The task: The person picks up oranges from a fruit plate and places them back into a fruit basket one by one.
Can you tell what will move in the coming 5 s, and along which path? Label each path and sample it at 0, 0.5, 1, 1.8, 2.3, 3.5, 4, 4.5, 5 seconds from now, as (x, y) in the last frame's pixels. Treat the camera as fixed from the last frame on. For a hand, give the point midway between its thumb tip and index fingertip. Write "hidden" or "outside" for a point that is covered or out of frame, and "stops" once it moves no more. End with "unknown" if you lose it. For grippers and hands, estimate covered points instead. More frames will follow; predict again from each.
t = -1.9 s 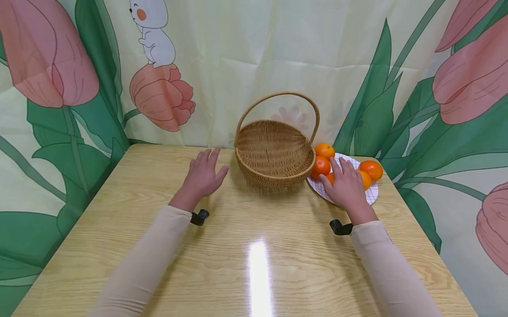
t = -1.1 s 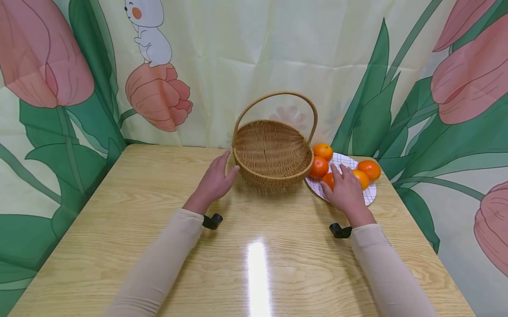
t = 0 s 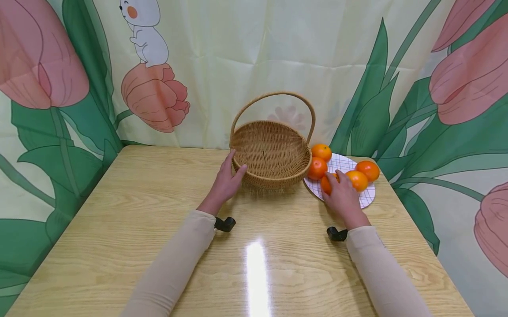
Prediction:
orange: (329, 183) (328, 180) (327, 173) (315, 153) (297, 151) (275, 168) (272, 172) (264, 167) (262, 160)
right hand: (328, 183) (328, 181) (326, 174) (315, 153) (298, 150) (274, 168) (273, 170) (274, 168) (284, 159)

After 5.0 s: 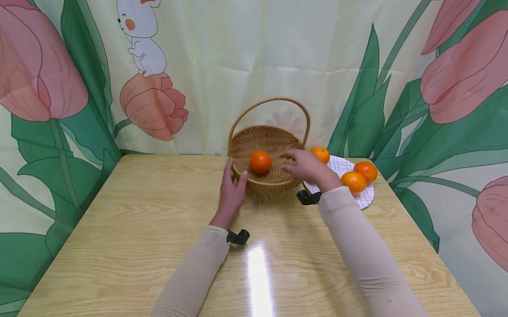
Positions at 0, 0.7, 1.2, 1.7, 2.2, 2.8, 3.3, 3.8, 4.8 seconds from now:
orange: (315, 169) (315, 169) (315, 169) (315, 169) (314, 167) (311, 167) (314, 169) (316, 169) (317, 159)
right hand: (283, 162) (305, 155) (315, 159) (317, 162) (316, 163) (311, 167) (315, 169) (320, 168) (321, 158)

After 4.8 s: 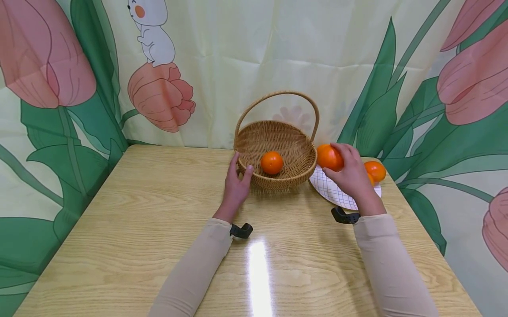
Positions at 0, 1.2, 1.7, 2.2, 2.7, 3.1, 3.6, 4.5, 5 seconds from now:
orange: (331, 158) (310, 154) (302, 155) (295, 158) (289, 162) (285, 166) (284, 168) (280, 168) (280, 168)
right hand: (330, 156) (310, 152) (301, 153) (294, 156) (288, 162) (284, 166) (284, 168) (301, 153) (319, 150)

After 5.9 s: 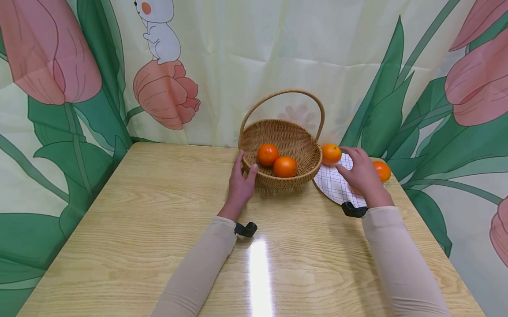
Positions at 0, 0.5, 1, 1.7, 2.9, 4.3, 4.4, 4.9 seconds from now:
yellowish orange: (365, 181) (365, 181) (365, 181) (362, 181) (357, 179) (343, 166) (342, 165) (338, 161)
right hand: (341, 156) (350, 162) (356, 168) (360, 178) (356, 179) (344, 163) (343, 162) (338, 159)

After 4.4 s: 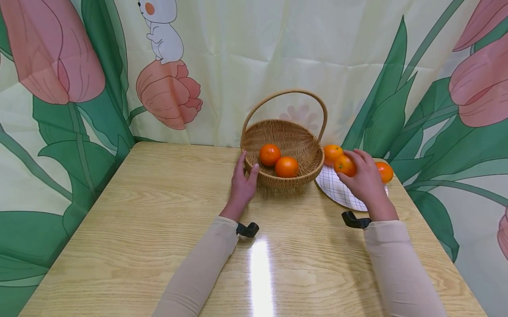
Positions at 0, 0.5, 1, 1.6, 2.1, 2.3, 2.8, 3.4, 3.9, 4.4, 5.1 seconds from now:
yellowish orange: (345, 166) (341, 162) (335, 159) (325, 156) (316, 155) (310, 155) (294, 158) (284, 162) (277, 164) (273, 167) (267, 164)
right hand: (345, 163) (340, 160) (334, 158) (325, 157) (315, 156) (309, 156) (293, 157) (282, 161) (276, 163) (272, 164) (270, 165)

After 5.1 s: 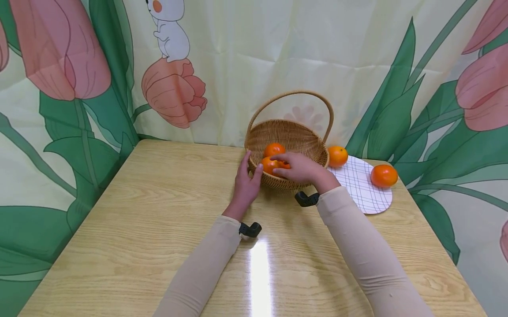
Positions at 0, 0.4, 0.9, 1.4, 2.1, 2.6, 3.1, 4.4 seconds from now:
right hand: (275, 165) (279, 165) (289, 163) (298, 160) (315, 157) (326, 157) (335, 158) (359, 157)

